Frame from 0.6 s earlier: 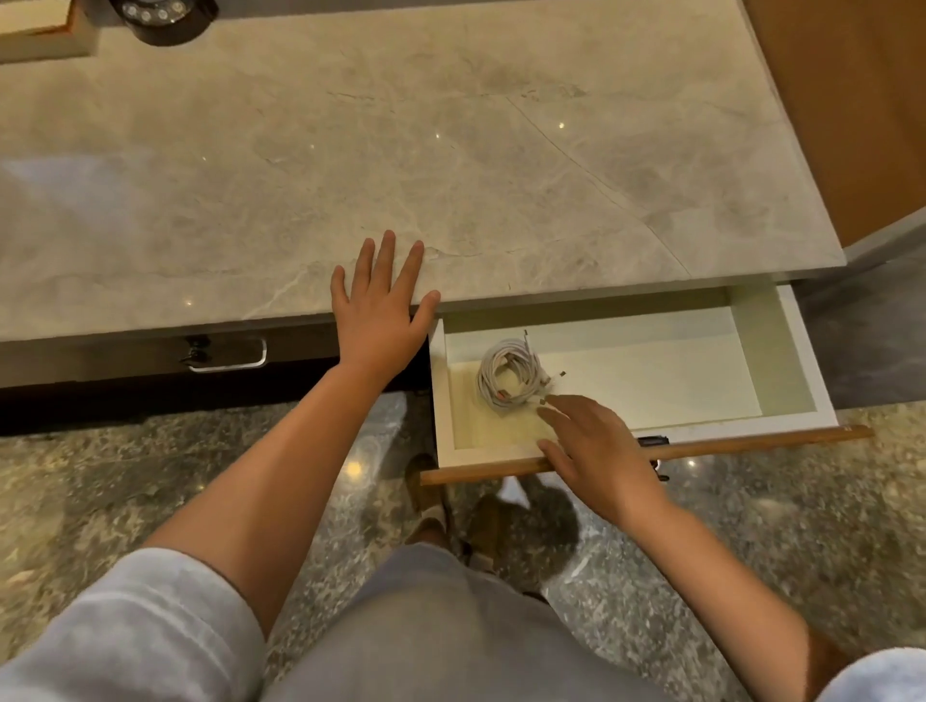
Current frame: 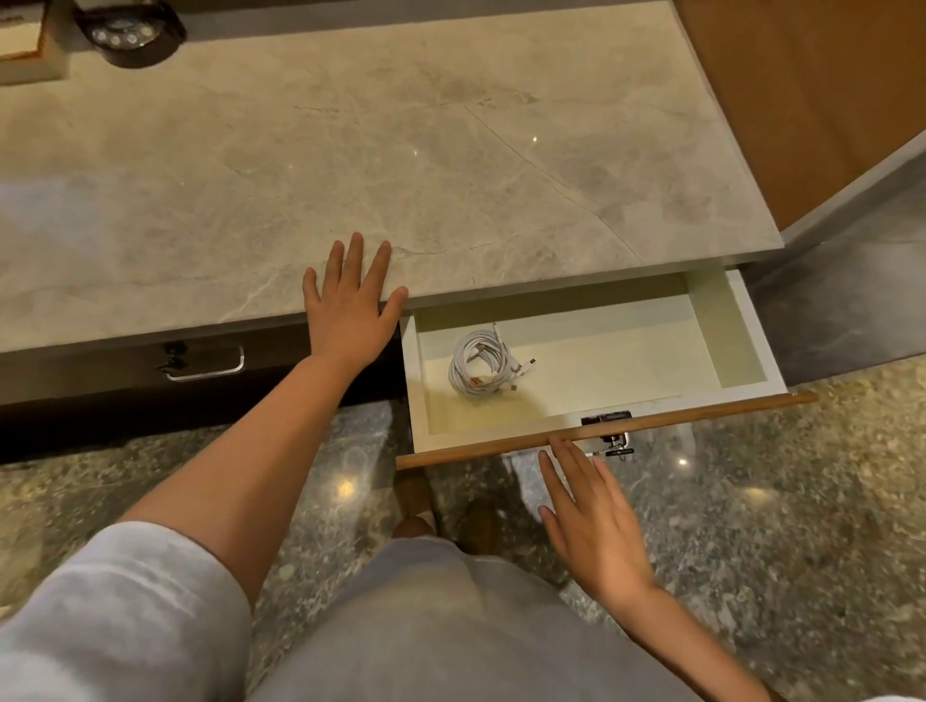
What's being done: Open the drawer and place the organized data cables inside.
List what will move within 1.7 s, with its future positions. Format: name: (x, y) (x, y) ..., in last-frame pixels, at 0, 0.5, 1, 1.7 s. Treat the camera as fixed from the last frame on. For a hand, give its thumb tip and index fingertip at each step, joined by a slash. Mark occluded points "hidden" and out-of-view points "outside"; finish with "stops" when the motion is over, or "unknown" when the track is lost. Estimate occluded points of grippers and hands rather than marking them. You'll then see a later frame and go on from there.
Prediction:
white drawer with wooden front: (586, 368) (582, 327) (581, 294) (571, 273)
right hand: (544, 495)/(550, 454) (515, 417)/(532, 376) (488, 373)/(509, 320) (505, 292)/(504, 292)

